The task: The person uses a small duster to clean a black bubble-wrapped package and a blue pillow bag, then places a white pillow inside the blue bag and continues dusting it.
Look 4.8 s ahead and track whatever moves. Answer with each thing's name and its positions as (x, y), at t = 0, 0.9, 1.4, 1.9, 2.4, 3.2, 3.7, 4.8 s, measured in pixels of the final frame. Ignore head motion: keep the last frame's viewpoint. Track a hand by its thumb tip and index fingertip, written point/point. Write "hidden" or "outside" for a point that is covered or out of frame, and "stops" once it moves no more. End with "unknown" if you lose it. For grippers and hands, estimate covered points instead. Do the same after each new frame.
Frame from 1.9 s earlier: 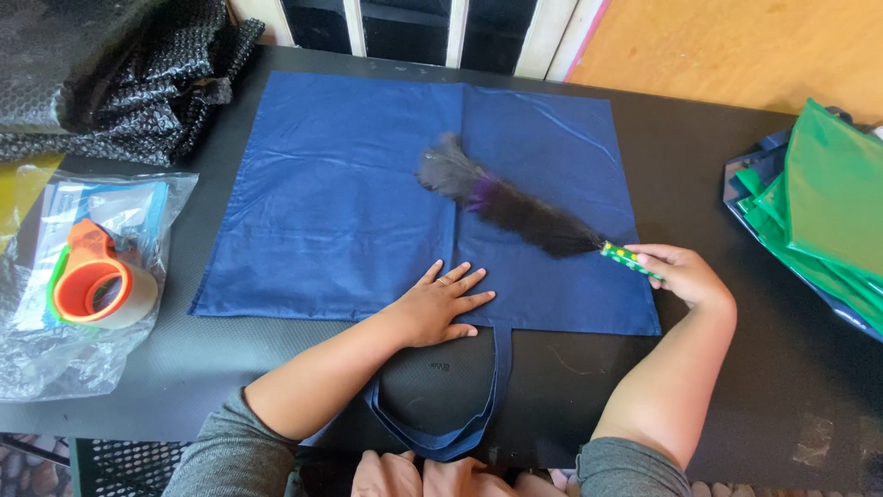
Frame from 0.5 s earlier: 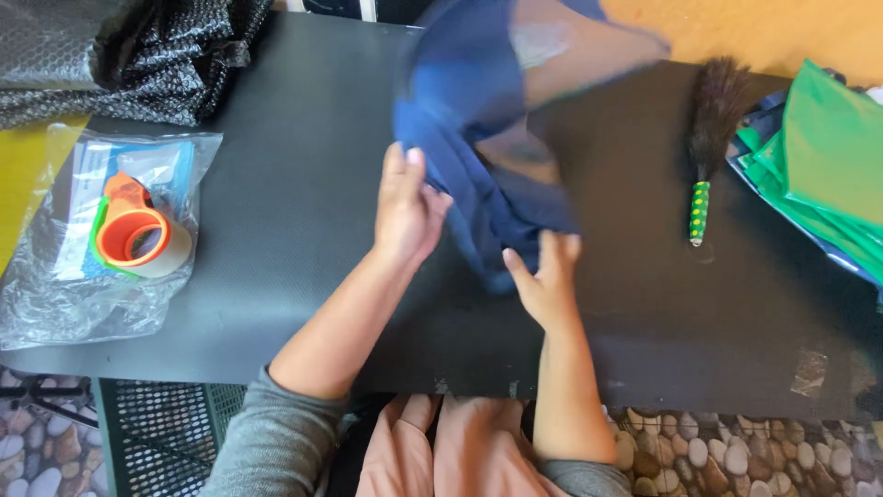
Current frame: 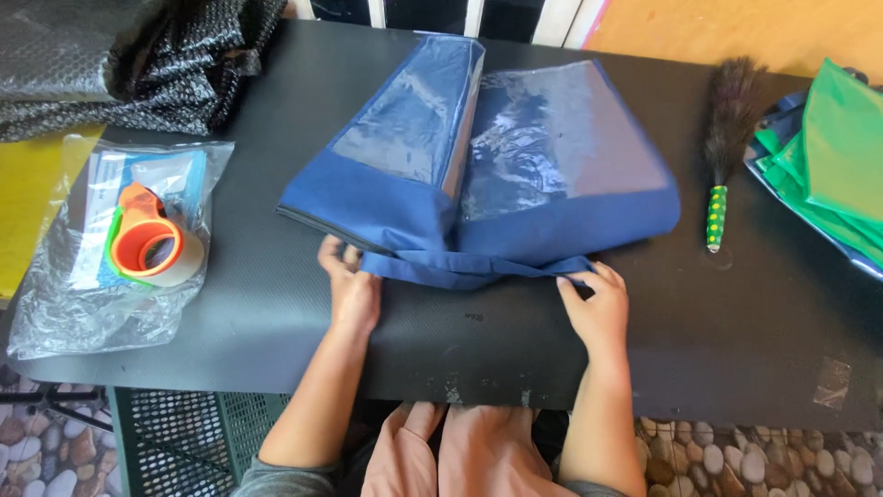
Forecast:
blue zippered pillow bag with clear window: (476, 173) (469, 183) (451, 163) (462, 156) (460, 154) (459, 158) (445, 161) (461, 170)
left hand: (384, 252)/(338, 238) (387, 264)/(382, 226) (385, 249)/(370, 220) (362, 258)/(384, 275) (431, 373)/(433, 342) (495, 193)/(495, 178) (615, 281)/(609, 261) (319, 230)/(306, 235)
right hand: (560, 282)/(574, 271) (680, 224)/(685, 228) (666, 233)/(677, 222) (653, 247)/(669, 230) (628, 262)/(639, 257) (630, 263)/(635, 258) (642, 244)/(628, 253) (620, 248)/(638, 253)

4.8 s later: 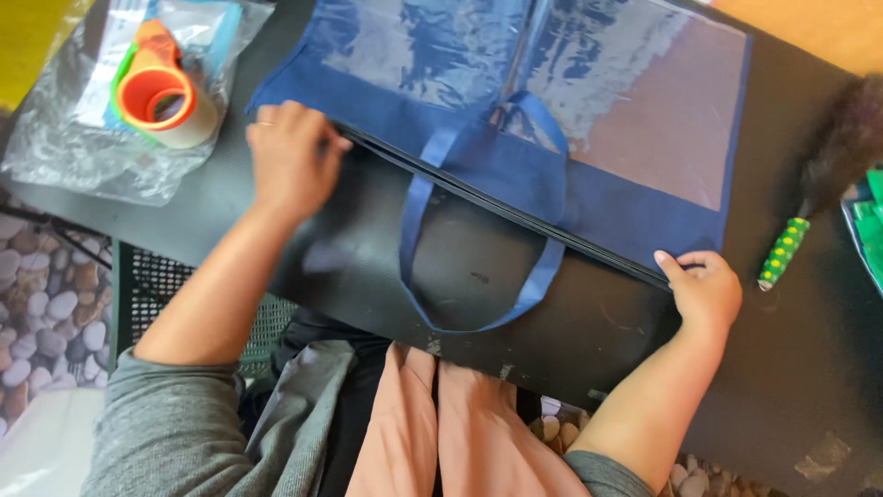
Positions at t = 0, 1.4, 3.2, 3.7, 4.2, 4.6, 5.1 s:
black feather duster with green handle: (824, 177) (824, 177) (824, 177) (824, 177) (827, 170) (485, 34) outside
blue zippered pillow bag with clear window: (517, 117) (468, 212) stops
white pillow in clear plastic wrap: (48, 449) outside (508, 95) (522, 72) (516, 53) (514, 43) (506, 45)
left hand: (342, 141)/(327, 142) outside unknown
right hand: (660, 256)/(677, 268) (534, 199)/(536, 175) (804, 196)/(839, 169) (701, 210)/(687, 204) (777, 255)/(782, 259) (671, 127)/(684, 79) (679, 50)/(690, 30)

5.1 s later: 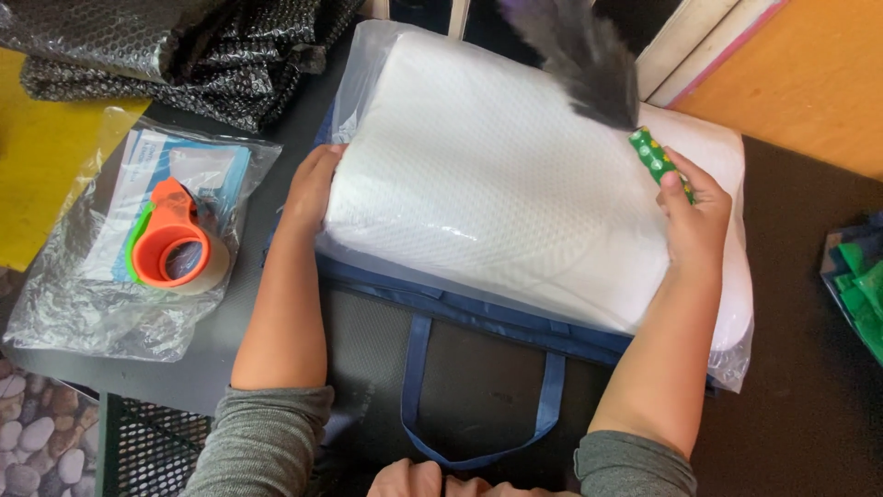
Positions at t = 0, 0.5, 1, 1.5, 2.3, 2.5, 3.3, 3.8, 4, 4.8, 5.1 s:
black feather duster with green handle: (607, 90) (598, 90) (496, 126) (577, 236) (619, 157) (716, 130) (751, 137) (794, 188) (688, 216) (688, 230) (836, 222)
white pillow in clear plastic wrap: (524, 193) (528, 209) (539, 207) (565, 215) (592, 222) (595, 225) (610, 225) (644, 233) (649, 233) (659, 230) (619, 217)
left hand: (341, 147)/(352, 151) (322, 151)/(323, 154) (327, 154)/(328, 167) (307, 146)/(328, 120) (350, 162)/(347, 132) (353, 163)/(347, 133) (345, 159)/(345, 130) (347, 154)/(347, 128) (347, 155)/(347, 128) (352, 152)/(350, 130) (314, 146)/(312, 133)
right hand: (666, 170)/(671, 152) (648, 170)/(654, 151) (612, 181)/(618, 169) (742, 260)/(731, 253) (748, 225)/(742, 242) (791, 218)/(785, 226) (867, 262)/(841, 260) (871, 325)/(837, 300) (854, 301)/(816, 298) (836, 304)/(807, 302) outside

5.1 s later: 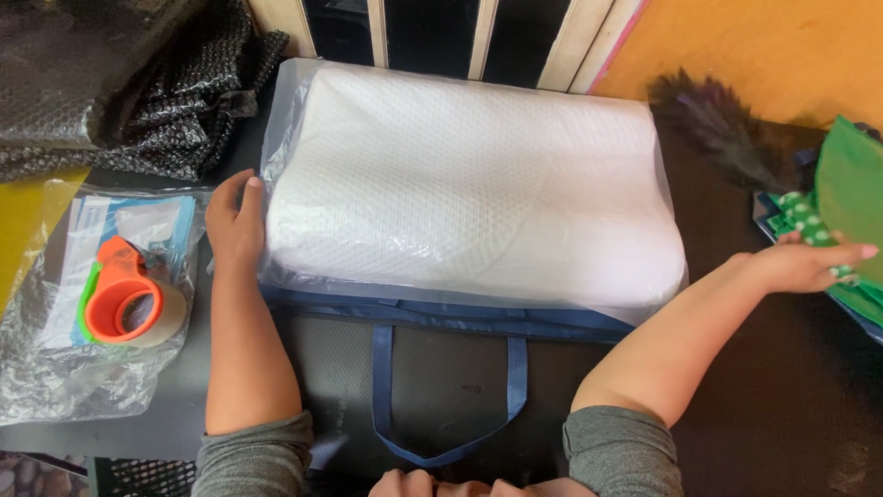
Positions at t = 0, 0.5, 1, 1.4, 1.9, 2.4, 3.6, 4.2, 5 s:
black feather duster with green handle: (752, 166) (500, 101) (470, 102) (636, 103) (573, 116) (391, 177) (368, 239) (448, 124) (807, 285)
white pillow in clear plastic wrap: (472, 186) (450, 194) (498, 202) (507, 202) (506, 201) (497, 202) (497, 202) (497, 202) (512, 207)
left hand: (253, 182)/(253, 172) (289, 180)/(307, 199) (319, 225)/(326, 232) (320, 227)/(319, 227) (286, 227)/(292, 219) (149, 203)/(176, 197) (155, 201)/(180, 198) (208, 186)/(232, 179) (312, 203)/(303, 199)
right hand: (872, 255)/(831, 236) (574, 117)/(576, 108) (566, 125)/(565, 120) (620, 120)/(625, 121) (595, 128)/(610, 138) (517, 223)/(532, 211) (460, 233)/(477, 201) (567, 182)/(601, 155) (871, 342)/(831, 360)

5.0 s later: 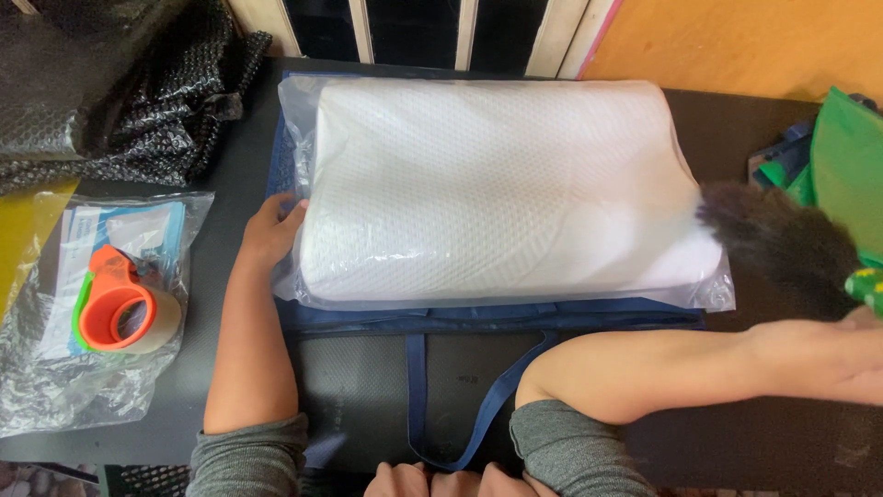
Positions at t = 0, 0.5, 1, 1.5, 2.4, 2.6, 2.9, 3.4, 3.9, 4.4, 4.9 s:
black feather duster with green handle: (807, 255) (780, 248) (716, 154) (648, 221) (601, 268) (506, 278) (695, 252) (560, 251) (737, 303) (732, 295) (732, 295)
white pillow in clear plastic wrap: (504, 191) (494, 193) (479, 192) (472, 204) (475, 231) (486, 221) (490, 198) (484, 224) (465, 207) (485, 197) (485, 134)
left hand: (305, 200)/(296, 197) (270, 203)/(273, 194) (225, 203)/(235, 194) (221, 197)/(216, 186) (263, 194)/(273, 191) (266, 196)/(273, 196) (270, 201)/(272, 206) (273, 213)/(267, 224) (268, 199)/(280, 200) (259, 200)/(263, 191) (63, 112)/(125, 105)
right hand: (874, 310)/(835, 330) (876, 275)/(848, 273) (757, 153)/(764, 139) unknown

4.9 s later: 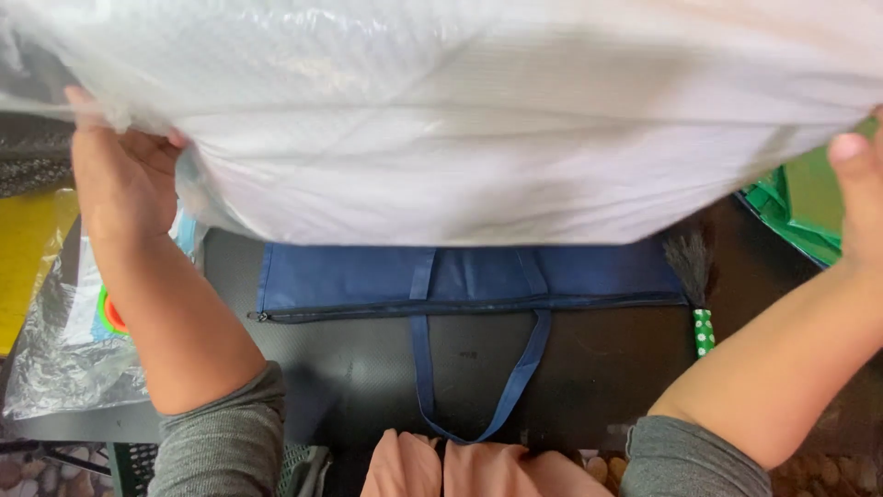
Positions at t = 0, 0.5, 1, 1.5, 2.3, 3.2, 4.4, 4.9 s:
black feather duster with green handle: (694, 280) (694, 280) (694, 280) (633, 146) (403, 231) (456, 111) (547, 125) (501, 227)
white pillow in clear plastic wrap: (469, 110) (442, 145) (471, 182) (458, 177) (469, 179) (466, 180) (459, 176) (459, 175)
left hand: (95, 97)/(146, 93) (261, 172)/(281, 176) (274, 172)/(287, 173) (287, 182)/(289, 179) (283, 180)/(287, 181) (286, 172)/(286, 178) (289, 188)/(287, 180) (290, 190)/(287, 180)
right hand: (811, 142)/(872, 85) (616, 204)/(637, 178) (695, 312)/(731, 301) (632, 276)/(648, 226) (534, 212)/(534, 194) (544, 171)/(547, 161) (646, 185)/(644, 180) (643, 219)/(640, 214)

